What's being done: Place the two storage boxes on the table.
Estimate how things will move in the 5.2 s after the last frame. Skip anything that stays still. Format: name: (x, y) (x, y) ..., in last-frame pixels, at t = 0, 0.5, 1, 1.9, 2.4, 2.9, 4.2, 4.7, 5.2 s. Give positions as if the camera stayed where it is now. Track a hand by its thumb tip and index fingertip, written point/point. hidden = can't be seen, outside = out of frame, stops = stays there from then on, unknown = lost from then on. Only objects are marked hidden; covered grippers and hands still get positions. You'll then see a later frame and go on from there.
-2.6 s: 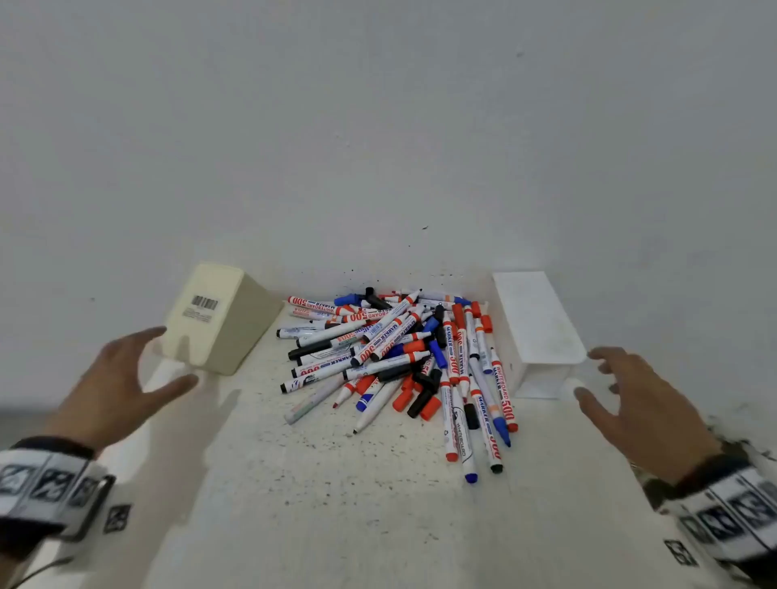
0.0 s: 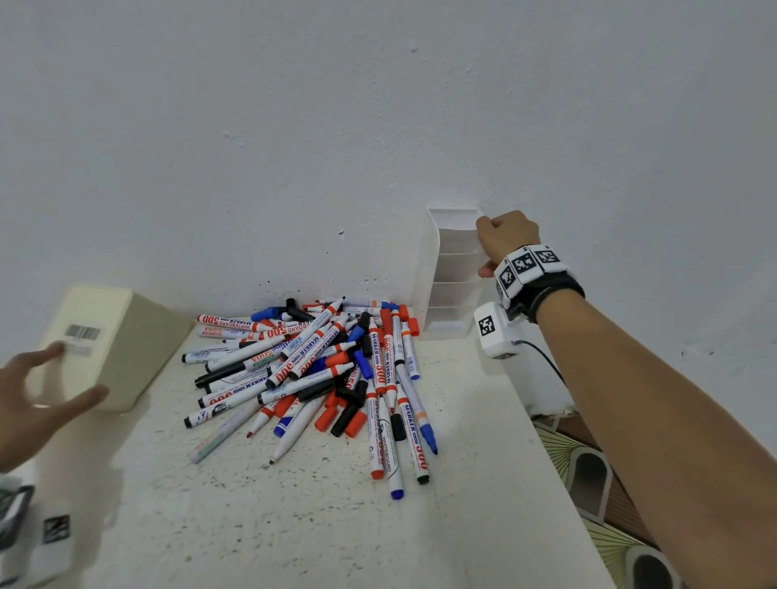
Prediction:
white storage box: (452, 273) (450, 273) (461, 272) (464, 242) stops
cream storage box: (115, 345) (115, 345) (149, 251) (313, 276) (450, 295) (509, 342) (436, 330) (437, 317) (433, 304)
pile of markers and caps: (318, 370) (318, 370) (318, 370) (318, 370) (318, 370) (298, 360) (277, 363) (271, 364) (268, 362)
right hand: (485, 221)/(491, 244) (460, 220)/(496, 220) (444, 267)/(476, 228) (468, 247)/(508, 216) (437, 382)/(475, 355) (483, 442)/(515, 424) (410, 403)/(443, 393) (416, 374)/(445, 365) (401, 353)/(433, 343)

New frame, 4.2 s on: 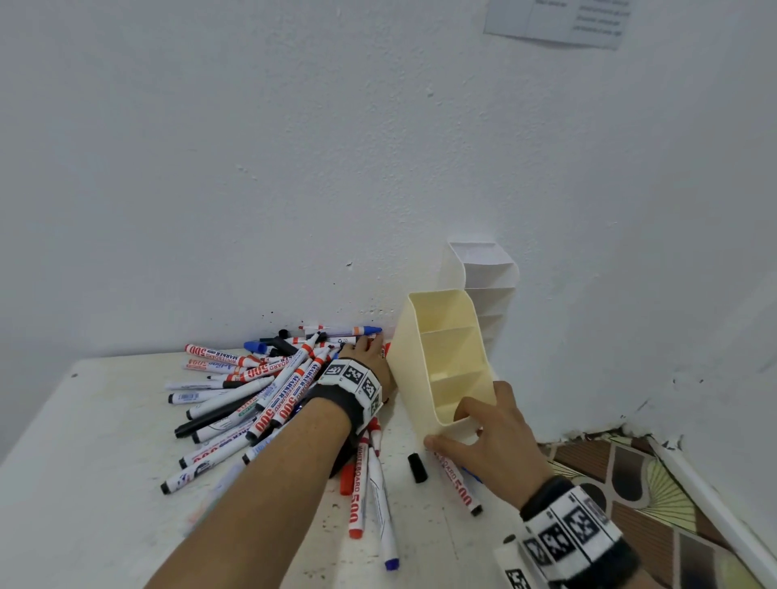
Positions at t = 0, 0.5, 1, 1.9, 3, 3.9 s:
cream storage box: (442, 362) (441, 347) (436, 334) (431, 334) (432, 328) (427, 334)
left hand: (389, 379)/(390, 342) (383, 380)/(386, 357) (379, 371)/(381, 351) (374, 348)/(368, 334) (416, 413)/(419, 403) (409, 443)/(403, 422)
right hand: (426, 444)/(459, 433) (429, 412)/(457, 401) (412, 388)/(443, 377) (412, 389)/(440, 378) (418, 383)/(435, 374) (425, 384)/(438, 375)

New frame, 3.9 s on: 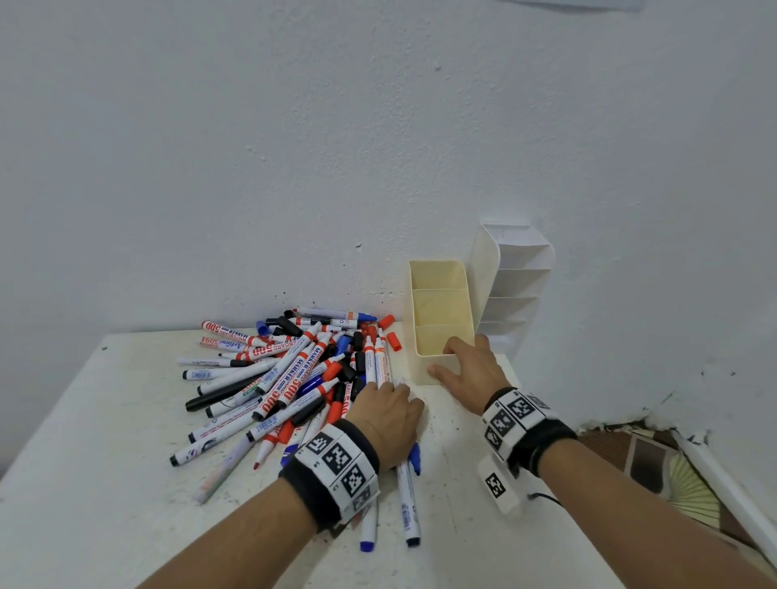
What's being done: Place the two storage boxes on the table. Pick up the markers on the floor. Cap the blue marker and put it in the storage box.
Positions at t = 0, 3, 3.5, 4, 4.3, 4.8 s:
uncapped red marker: hidden hidden hidden hidden (332, 479) (277, 548)

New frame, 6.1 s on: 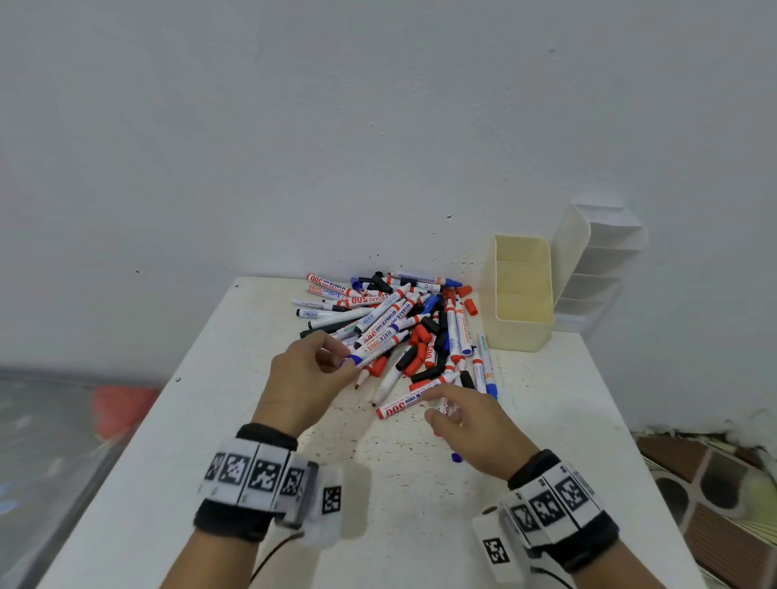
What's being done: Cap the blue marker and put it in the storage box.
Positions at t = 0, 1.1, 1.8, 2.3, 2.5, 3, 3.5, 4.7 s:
uncapped blue marker: (379, 347) (457, 411) (446, 401) (447, 388) (435, 407) (502, 422) (487, 423) (468, 425)
black marker cap: hidden hidden (398, 311) (378, 330) (381, 349) (375, 389) hidden hidden
left hand: (355, 361)/(349, 358) (396, 344)/(383, 330) (403, 312)/(399, 304) (375, 334)/(377, 315) (379, 354)/(378, 339) (379, 389)/(373, 377) (392, 335)/(397, 333) (400, 332)/(393, 327)
right hand: (426, 407)/(418, 395) (446, 391)/(443, 403) (432, 380)/(436, 392) (433, 382)/(429, 385) (424, 412)/(416, 410) (488, 416)/(481, 416) (474, 416)/(469, 412) (455, 425)/(451, 427)

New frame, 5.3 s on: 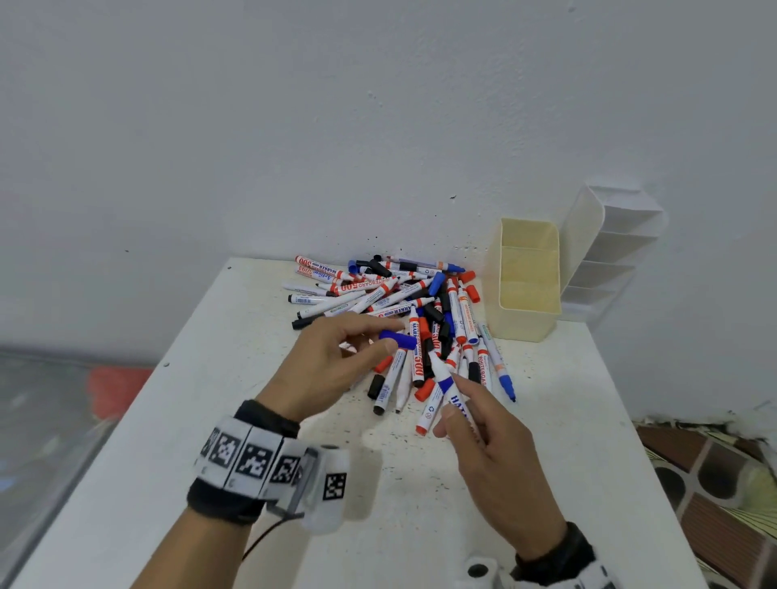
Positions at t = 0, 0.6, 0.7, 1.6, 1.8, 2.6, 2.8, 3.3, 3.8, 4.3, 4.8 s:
uncapped blue marker: (460, 407) (434, 426) (429, 428) (462, 464) (463, 465) (484, 439) (486, 424) (484, 412) (436, 442) (430, 452) (435, 456)
dark blue marker cap: (398, 340) (381, 356) (381, 358) (365, 441) (365, 452) (365, 459) stops
light blue marker cap: (436, 284) (436, 284) (436, 284) (436, 284) (436, 284) (436, 284) (438, 282) (444, 277) (389, 377) (407, 404) (334, 429)
left hand: (392, 342)/(404, 324) (371, 344)/(373, 333) (373, 347)/(375, 338) (376, 447)/(374, 437) (372, 453)/(375, 440) (428, 284)/(422, 281) (445, 279)/(425, 271) (452, 281)/(449, 276) (386, 390)/(400, 366) (404, 394)/(428, 373) (341, 435)/(345, 428)
right hand: (444, 404)/(443, 368) (418, 426)/(410, 392) (415, 427)/(404, 398) (451, 442)/(441, 429) (451, 441)/(443, 428) (474, 416)/(466, 407) (475, 403)/(468, 395) (475, 396)/(467, 380) (427, 443)/(417, 418) (420, 442)/(399, 448) (428, 461)/(417, 449)

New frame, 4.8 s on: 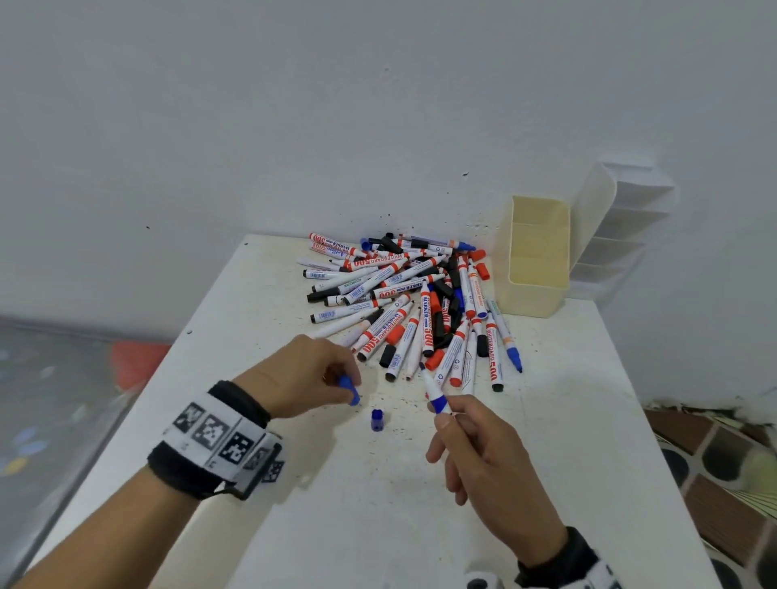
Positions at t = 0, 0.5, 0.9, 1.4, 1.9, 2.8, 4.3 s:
uncapped blue marker: (444, 413) (457, 402) (481, 388) (508, 389) (486, 377) (433, 379) (478, 372)
light blue marker cap: (348, 390) (357, 408) stops
blue marker cap: (459, 299) (459, 299) (459, 299) (466, 292) (449, 263) (411, 323) (342, 400)
left hand: (355, 396)/(359, 389) (343, 397)/(364, 381) (450, 288)/(447, 289) (471, 309)/(458, 289) (447, 272)/(442, 251) (408, 316)/(403, 300) (424, 275)/(430, 288)
right hand: (438, 416)/(427, 407) (448, 400)/(439, 386) (475, 383)/(466, 370) (505, 388)/(494, 382) (482, 373)/(471, 359) (426, 378)/(413, 371) (472, 373)/(463, 364)

